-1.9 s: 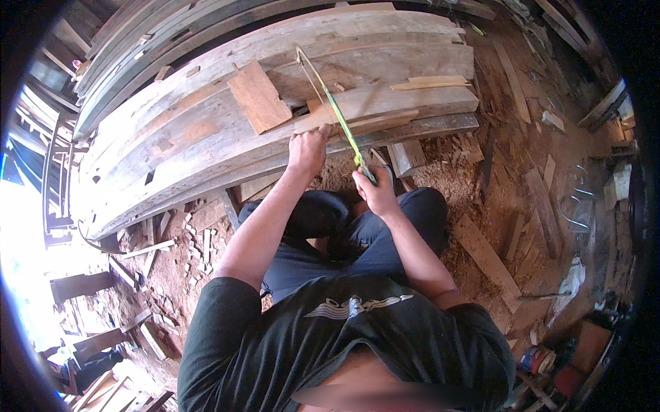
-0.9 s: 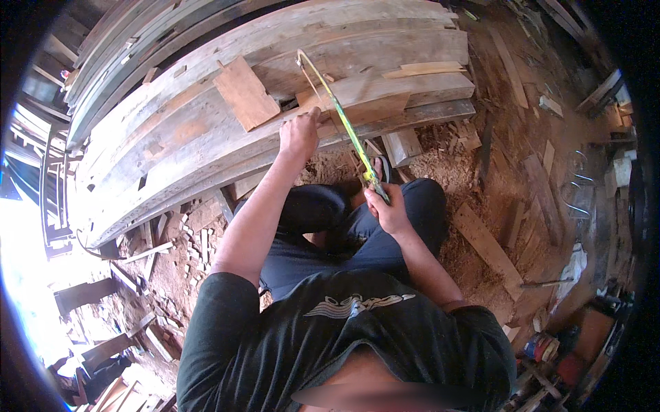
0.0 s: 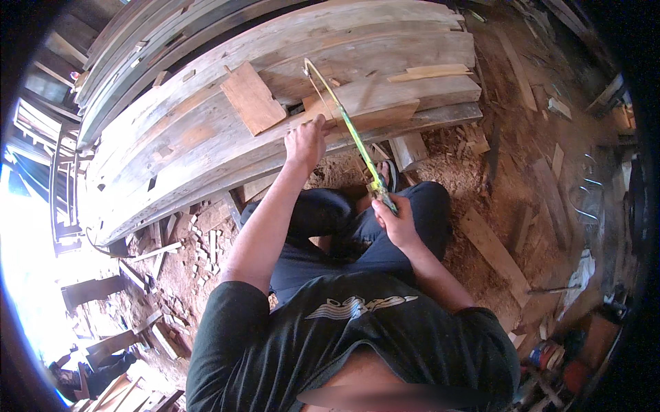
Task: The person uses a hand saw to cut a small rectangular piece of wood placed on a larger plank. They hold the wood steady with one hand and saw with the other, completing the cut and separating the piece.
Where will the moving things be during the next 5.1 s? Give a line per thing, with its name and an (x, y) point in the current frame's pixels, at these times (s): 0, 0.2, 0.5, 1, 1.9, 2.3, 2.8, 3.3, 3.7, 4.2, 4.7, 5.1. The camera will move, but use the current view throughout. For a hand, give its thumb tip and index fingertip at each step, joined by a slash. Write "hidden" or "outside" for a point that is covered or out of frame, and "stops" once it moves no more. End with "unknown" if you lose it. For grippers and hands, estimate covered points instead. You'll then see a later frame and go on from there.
yellow-green hacksaw: (352, 133) (346, 124) (347, 131) (363, 136) (359, 132) (390, 124) (392, 147) (398, 132) (403, 130) (377, 95) (353, 79) (349, 85)
thin rectangular brown board with saw cuts: (362, 122) (361, 121) (360, 116) (359, 117) (352, 123) (346, 137) (336, 149) (292, 180) (313, 173) (310, 159) (302, 156) (330, 152)
left hand: (325, 131)/(318, 127) (327, 132)/(321, 126) (325, 127)/(318, 121) (323, 128)/(317, 122) (317, 135)/(308, 129) (309, 146)/(303, 140) (294, 157)/(293, 157) (243, 197)/(247, 195) (247, 189)/(252, 186) (248, 192)/(251, 187) (261, 199)/(258, 193) (304, 202)/(297, 198)
right hand: (370, 201)/(375, 213) (369, 188)/(373, 200) (366, 201)/(371, 212) (389, 205)/(392, 217) (387, 221)/(392, 230) (441, 190)/(434, 209) (434, 193)/(430, 210) (444, 172)/(432, 183) (442, 170)/(427, 178) (424, 134)/(411, 139) (396, 115)/(383, 125) (356, 186)/(353, 168)

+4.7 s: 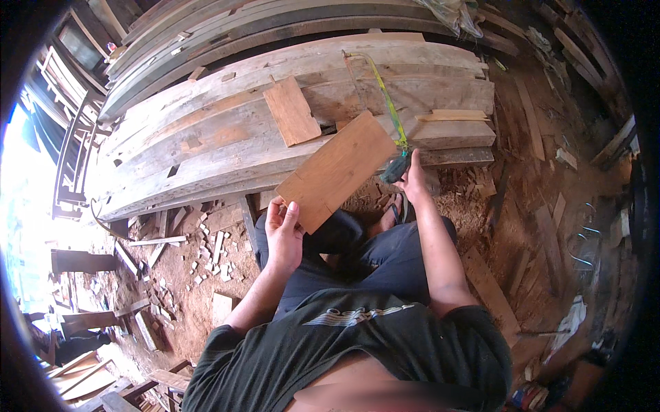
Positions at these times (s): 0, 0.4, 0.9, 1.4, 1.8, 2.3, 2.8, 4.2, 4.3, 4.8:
thin rectangular brown board with saw cuts: (336, 171) (361, 173) (337, 223) (335, 231) (337, 233) (337, 213) (340, 215) (340, 163) (337, 155) (334, 152)
left hand: (292, 203)/(288, 197) (330, 213)/(323, 209) (346, 210)/(336, 180) (358, 213)/(350, 211) (352, 206)/(344, 208) (336, 182)/(329, 189) (328, 185)/(322, 191) (322, 159)/(322, 155) (321, 152)/(321, 146) (319, 142)/(316, 129)
right hand: (418, 150)/(403, 158) (379, 207)/(376, 192) (382, 230)/(375, 202) (368, 223)/(374, 209) (372, 211)/(376, 195) (375, 215)/(373, 195) (382, 196)/(399, 166) (372, 186)/(381, 166) (373, 194)/(382, 176) (382, 190)/(391, 166)

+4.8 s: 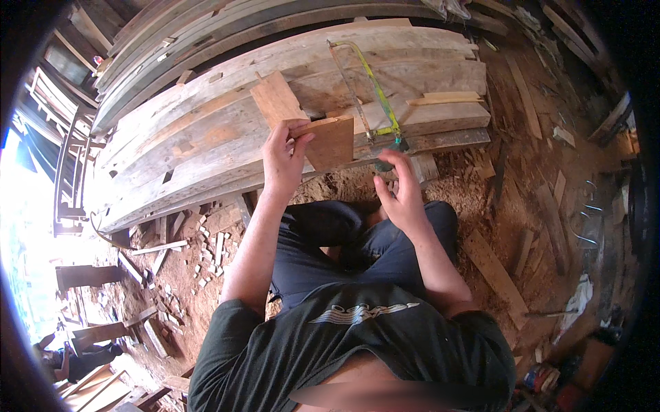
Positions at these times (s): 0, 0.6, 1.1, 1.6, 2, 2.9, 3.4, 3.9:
right hand: (377, 179)/(384, 154) (361, 161)/(372, 133) (355, 134)/(356, 130) (358, 137)/(357, 137) (332, 131)/(337, 125) (332, 129)/(337, 127) (407, 189)/(412, 180) (426, 218)/(455, 207)

